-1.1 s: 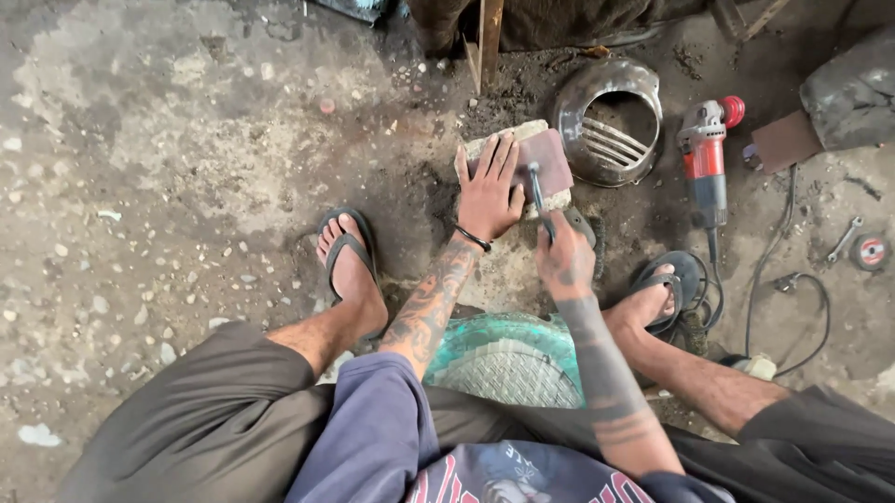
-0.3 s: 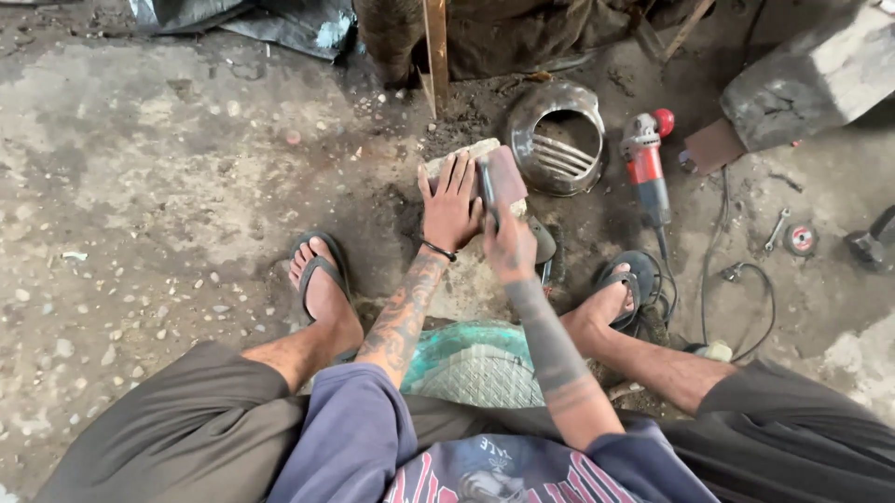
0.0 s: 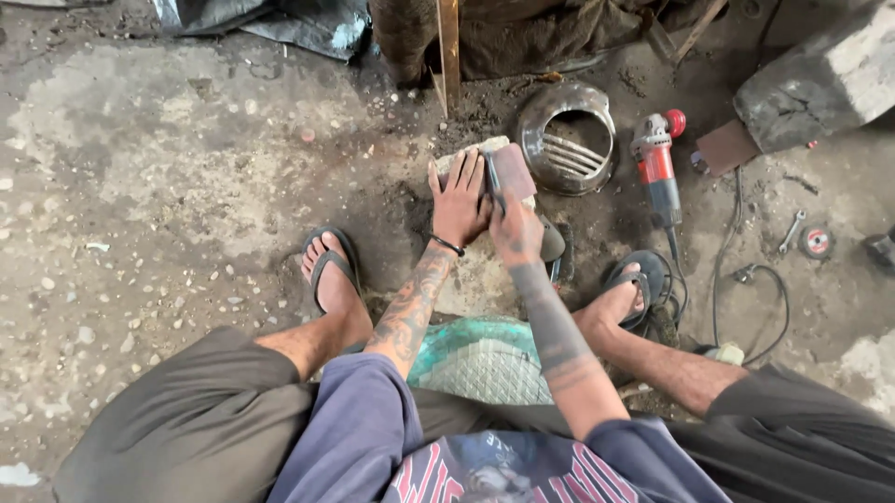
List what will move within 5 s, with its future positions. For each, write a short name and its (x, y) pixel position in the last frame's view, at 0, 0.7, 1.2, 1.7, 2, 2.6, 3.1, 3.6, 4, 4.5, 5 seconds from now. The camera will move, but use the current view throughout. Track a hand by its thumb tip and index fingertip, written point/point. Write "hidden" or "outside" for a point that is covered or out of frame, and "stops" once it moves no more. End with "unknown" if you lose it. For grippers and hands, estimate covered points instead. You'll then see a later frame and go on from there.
reddish-brown sandpaper sheet: (503, 175) (504, 178) (502, 178) (500, 175) (500, 175) (509, 193) stops
left hand: (489, 197)/(483, 157) (488, 195)/(483, 156) (487, 196)/(482, 156) (487, 195)/(482, 155) (491, 200)/(486, 157) (497, 217)/(493, 177) stops
right hand: (495, 210)/(499, 196) (498, 226)/(502, 213) (506, 227)/(506, 207) (507, 233)/(506, 213) (507, 227)/(506, 207) (509, 228)/(509, 207) (506, 230)/(505, 211) (510, 230)/(510, 211) (511, 229)/(510, 211) (511, 211)/(510, 192) (506, 210)/(507, 190)

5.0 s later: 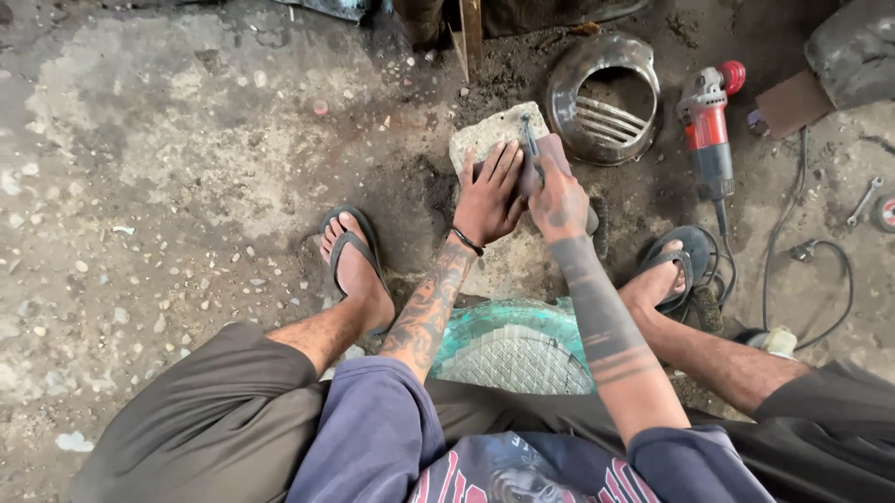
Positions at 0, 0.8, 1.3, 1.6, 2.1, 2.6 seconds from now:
metal lever with dark handle: (534, 155) (547, 222) (546, 216) (540, 184) (581, 217) (645, 263)
right hand: (536, 190)/(536, 167) (547, 251)/(549, 231) (544, 231)/(544, 215) (547, 200)/(549, 185) (592, 237)/(575, 220) (642, 294)/(627, 279)

